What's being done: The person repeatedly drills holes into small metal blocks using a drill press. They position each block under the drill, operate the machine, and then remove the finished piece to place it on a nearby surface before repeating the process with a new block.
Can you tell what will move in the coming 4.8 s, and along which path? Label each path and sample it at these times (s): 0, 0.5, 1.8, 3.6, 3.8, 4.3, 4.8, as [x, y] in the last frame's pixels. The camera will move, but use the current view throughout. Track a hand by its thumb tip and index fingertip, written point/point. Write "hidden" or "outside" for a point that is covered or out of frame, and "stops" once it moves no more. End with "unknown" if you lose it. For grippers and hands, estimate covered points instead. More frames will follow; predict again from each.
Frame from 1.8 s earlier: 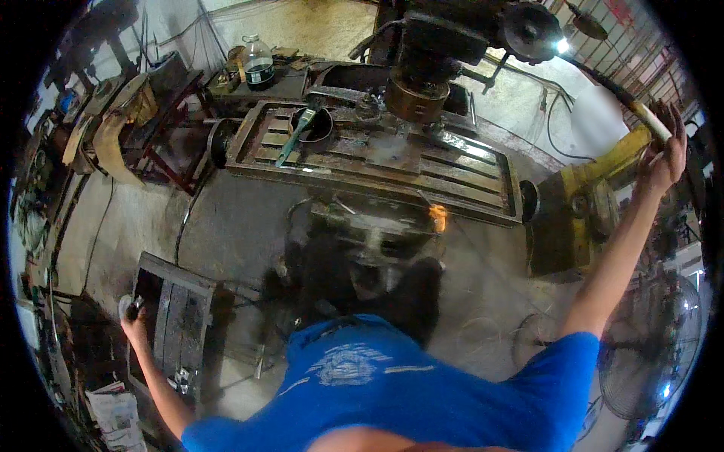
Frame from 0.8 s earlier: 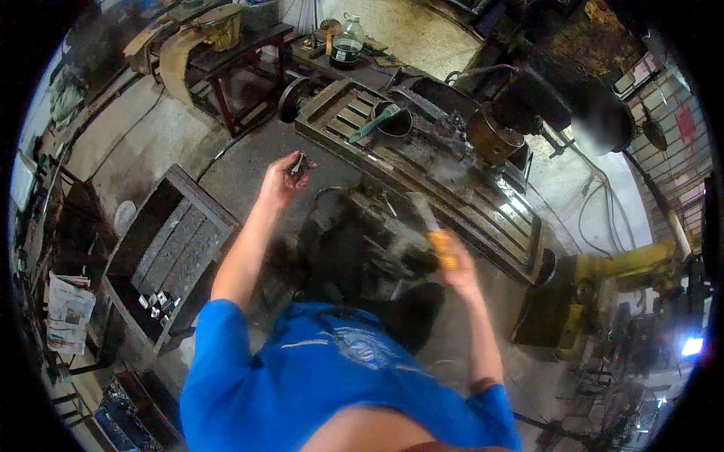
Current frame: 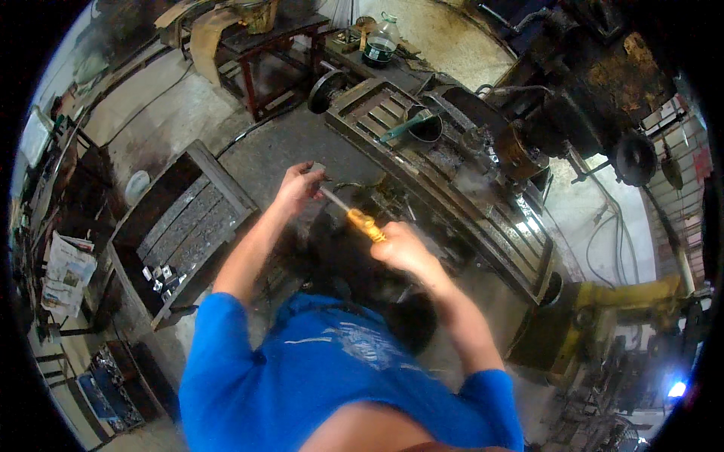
yellow air blow gun: [362, 221] [368, 222] [457, 249] [481, 261] stops
drill press feed lever with white grip: [683, 267] [683, 267] [683, 267] [683, 267] [688, 272] [654, 278] [650, 280]
small metal block: [316, 173] [326, 178] [389, 204] [481, 172] stops
left hand: [318, 168]/[321, 166] [327, 184]/[327, 169] [403, 188]/[394, 200] [476, 177]/[471, 162] stops
right hand: [380, 247]/[385, 244] [386, 251]/[389, 249] [461, 273]/[463, 276] [577, 288]/[582, 273] [683, 313]/[689, 286] [644, 315]/[640, 305] [642, 312]/[637, 307]

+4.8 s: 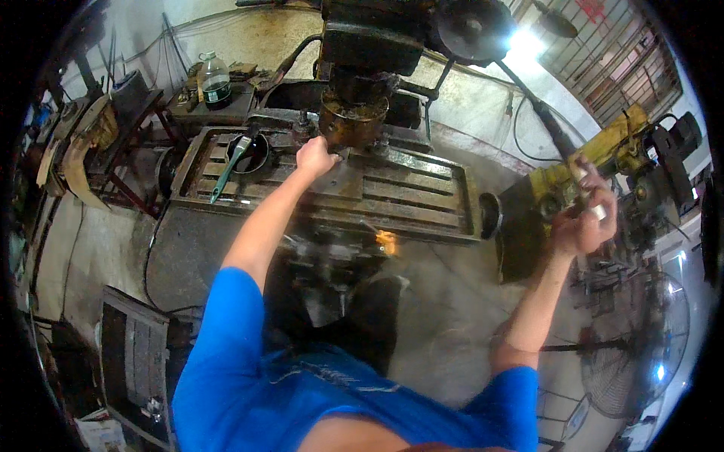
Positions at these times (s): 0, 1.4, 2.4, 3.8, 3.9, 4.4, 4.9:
drill press feed lever with white grip: [583, 179] [562, 196] [536, 207] [606, 150] [614, 158] [626, 154] [639, 150]
small metal block: hidden hidden hidden hidden hidden [127, 288] [195, 235]
left hand: [338, 160]/[322, 152] [308, 168]/[308, 152] [200, 236]/[201, 221] [154, 415]/[145, 409] [148, 410]/[139, 405] [115, 299]/[120, 288] [186, 232]/[188, 220]
right hand: [598, 208]/[588, 199] [569, 223]/[561, 216] [527, 224]/[530, 224] [629, 162]/[621, 145] [632, 159]/[624, 146] [582, 204]/[586, 183] [393, 249]/[391, 245]

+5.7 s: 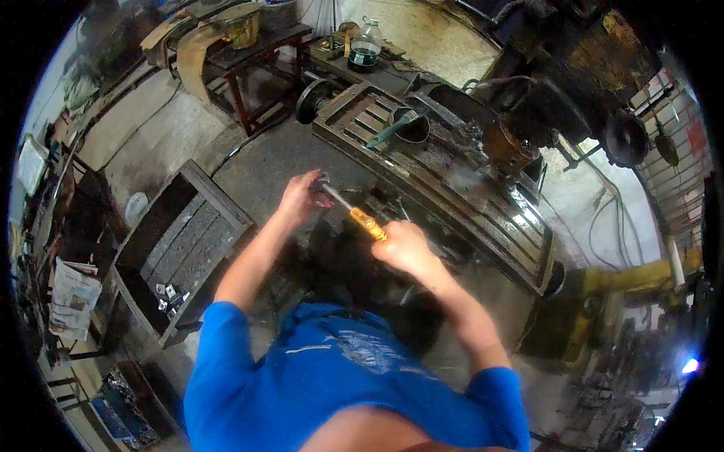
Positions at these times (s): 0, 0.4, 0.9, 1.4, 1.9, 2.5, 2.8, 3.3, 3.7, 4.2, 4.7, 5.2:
yellow air blow gun: [364, 220] [370, 231] [486, 219] [495, 210] [476, 264] [506, 219] [498, 240] [478, 258] stops
drill press feed lever with white grip: [688, 249] [688, 249] [688, 249] [688, 249] [688, 249] [688, 249] [688, 249] [688, 249] [684, 251] [639, 272] stops
small metal block: [319, 184] [329, 190] [338, 182] [376, 196] [438, 197] [465, 173] [463, 172] [471, 168] [473, 167] [473, 168] hidden hidden
left hand: [316, 171]/[322, 176] [323, 170]/[333, 183] [342, 189]/[341, 184] [383, 209]/[380, 196] [445, 196]/[441, 192] [460, 180]/[463, 166] [457, 177]/[462, 166] [470, 175]/[462, 162] [470, 174]/[462, 158] [470, 175]/[459, 160] [424, 139]/[428, 118] [378, 134]/[382, 117]
right hand: [380, 249]/[388, 245] [383, 260]/[387, 259] [479, 237]/[484, 240] [486, 229]/[486, 237] [475, 287]/[472, 295] [499, 240]/[499, 244] [485, 253]/[482, 254] [485, 274]/[490, 265] [688, 294]/[695, 254] [632, 303]/[629, 288] [633, 297]/[632, 287] [635, 297]/[635, 283]

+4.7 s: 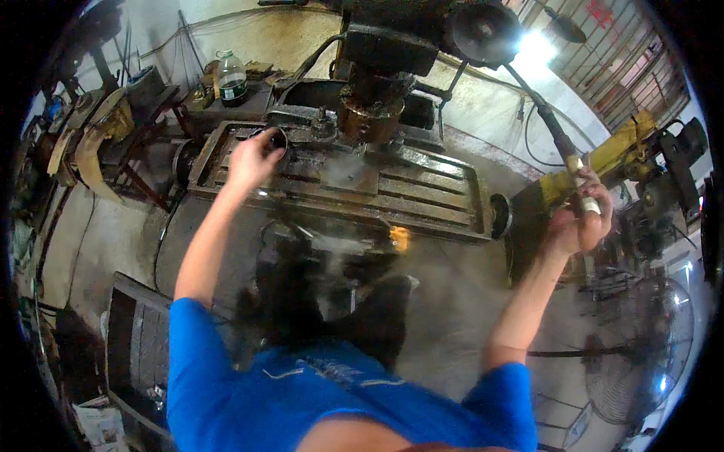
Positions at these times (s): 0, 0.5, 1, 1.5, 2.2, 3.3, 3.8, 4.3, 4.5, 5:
drill press feed lever with white grip: [581, 183] [579, 181] [573, 188] [562, 196] [546, 201] [585, 158] hidden hidden hidden hidden
green-handled brush: [249, 154] [250, 148] [323, 150] [334, 156] [344, 167] [337, 164] [334, 157] [254, 142] [251, 145] [259, 152]
left hand: [283, 153]/[278, 130] [243, 170]/[241, 152] [315, 157]/[315, 153] [320, 159]/[321, 159] [324, 183]/[323, 170] [317, 183]/[322, 167] [319, 173]/[325, 159] [247, 168]/[251, 146] [249, 170]/[248, 150] [263, 204]/[263, 180]
right hand: [588, 209]/[582, 195] [591, 207]/[584, 189] [582, 214]/[576, 198] [574, 222]/[564, 208] [556, 230]/[545, 215] [602, 187]/[594, 173] unknown

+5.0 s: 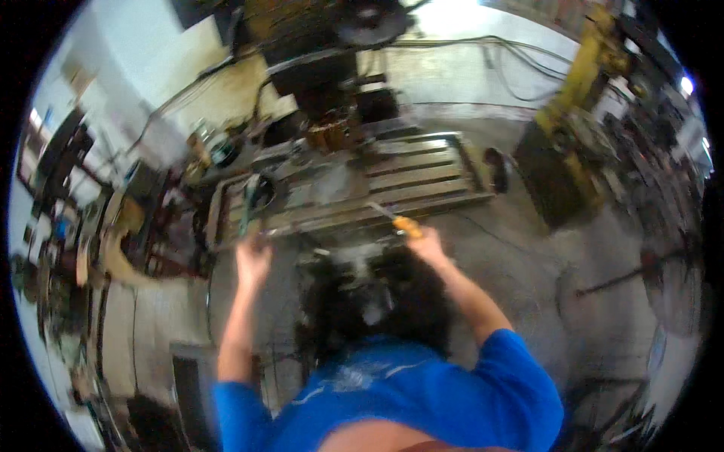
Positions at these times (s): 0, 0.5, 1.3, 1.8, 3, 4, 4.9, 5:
yellow air blow gun: [406, 226] [356, 275] [353, 201] [375, 185] [331, 287] [303, 316] [317, 333] [319, 328]
small metal block: hidden hidden [272, 270] hidden hidden hidden [234, 330] [205, 362]
left hand: [263, 253]/[255, 234] [316, 242]/[313, 234] [266, 274]/[266, 264] [266, 267]/[272, 266] [266, 255]/[269, 249] [273, 251]/[278, 253] [226, 338]/[234, 342] [203, 361]/[211, 365]
right hand: [402, 244]/[405, 238] [378, 296]/[382, 289] [371, 217]/[379, 211] [381, 209]/[389, 205] [355, 302]/[356, 294] [326, 330]/[330, 326] [342, 352]/[345, 345] [346, 342]/[345, 339]

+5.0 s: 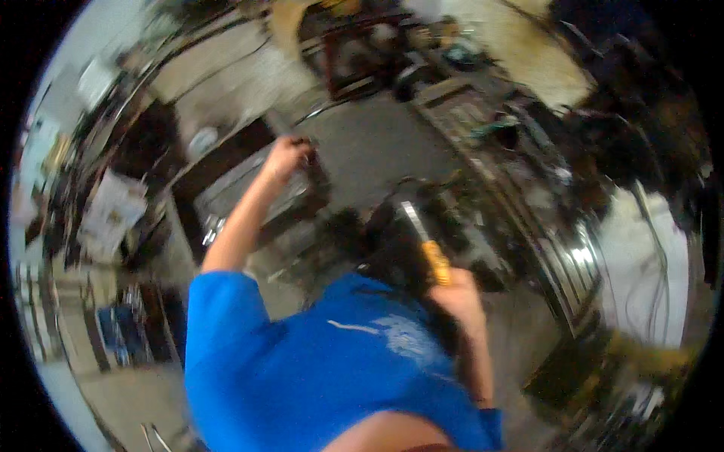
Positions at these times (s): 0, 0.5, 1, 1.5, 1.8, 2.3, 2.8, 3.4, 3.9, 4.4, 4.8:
yellow air blow gun: [436, 260] [434, 251] [439, 248] [445, 254] [408, 236] [430, 197] [454, 206] [556, 269] [550, 262] [525, 270] [538, 273]
small metal block: hidden hidden hidden hidden [248, 142] [380, 135] [404, 144] [541, 191] [534, 182] [542, 184] [543, 180]
left hand: [304, 146]/[303, 156] [201, 224]/[200, 213] [203, 222]/[198, 218] [212, 209]/[204, 208] [233, 141]/[239, 140] [378, 125]/[380, 122] [405, 147]/[407, 132] [532, 192]/[538, 180] [529, 188]/[536, 178] [536, 189]/[538, 177] [537, 188]/[535, 174]
right hand: [432, 291]/[432, 288] [447, 281]/[443, 273] [452, 276]/[447, 267] [453, 283]/[451, 273] [422, 267]/[426, 258] [442, 230]/[449, 231] [459, 240]/[462, 244] [534, 291]/[529, 298] [530, 277]/[530, 275] [512, 279]/[512, 281] [585, 310]/[594, 296]

